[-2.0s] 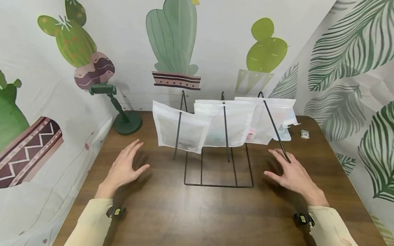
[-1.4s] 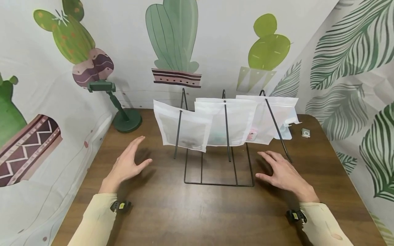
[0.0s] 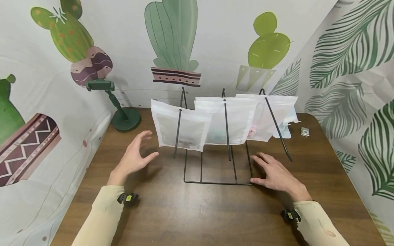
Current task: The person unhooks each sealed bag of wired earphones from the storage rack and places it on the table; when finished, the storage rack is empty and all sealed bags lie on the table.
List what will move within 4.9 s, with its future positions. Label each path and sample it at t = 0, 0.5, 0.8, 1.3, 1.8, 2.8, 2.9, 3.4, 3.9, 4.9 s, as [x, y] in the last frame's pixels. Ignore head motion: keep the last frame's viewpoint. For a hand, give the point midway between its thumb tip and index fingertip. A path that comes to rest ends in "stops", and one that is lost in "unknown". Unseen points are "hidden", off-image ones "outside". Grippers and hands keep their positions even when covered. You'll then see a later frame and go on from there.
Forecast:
left hand: [154, 143] [157, 140] [158, 139] [160, 138] [163, 137] [166, 136] [166, 136] [168, 139] [168, 140] [167, 144]

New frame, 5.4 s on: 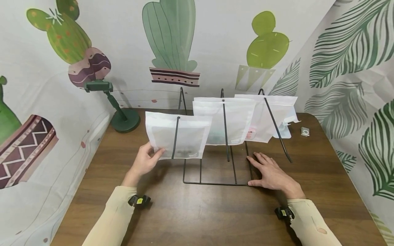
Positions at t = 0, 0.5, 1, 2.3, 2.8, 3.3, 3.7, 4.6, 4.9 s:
white sealed bag of wired earphones: [178, 137] [178, 141] [178, 144] [177, 151] [177, 153] [176, 155] [176, 158] [176, 164] [175, 166]
left hand: [165, 148] [165, 152] [165, 155] [164, 162] [164, 165] [163, 168] [163, 170] [164, 175] [165, 177]

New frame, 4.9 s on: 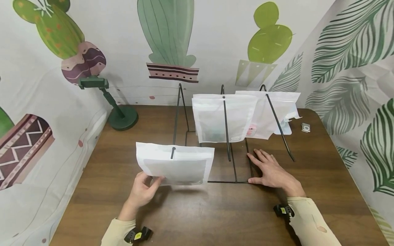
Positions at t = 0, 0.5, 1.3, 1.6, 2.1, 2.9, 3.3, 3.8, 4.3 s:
white sealed bag of wired earphones: [175, 165] [175, 168] [174, 171] [174, 173] [173, 174] [172, 177] [169, 174] [164, 168] [160, 163]
left hand: [164, 176] [164, 179] [163, 182] [162, 183] [162, 184] [157, 187] [154, 185] [150, 180] [146, 175]

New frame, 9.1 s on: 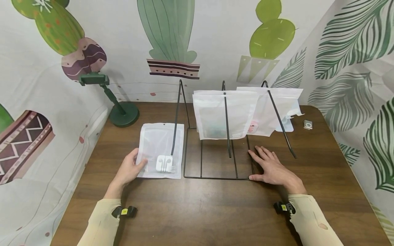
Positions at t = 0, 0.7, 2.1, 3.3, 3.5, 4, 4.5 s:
left hand: [146, 156] [146, 156] [144, 154] [143, 154] [146, 153] [154, 151] [161, 148]

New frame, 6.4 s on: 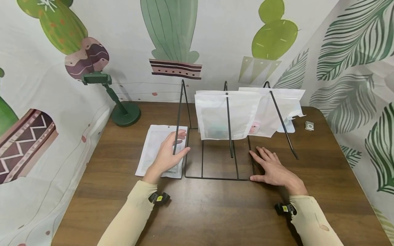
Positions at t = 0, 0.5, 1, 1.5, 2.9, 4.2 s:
left hand: [188, 140] [192, 137] [196, 134] [201, 132] [206, 132] [212, 129]

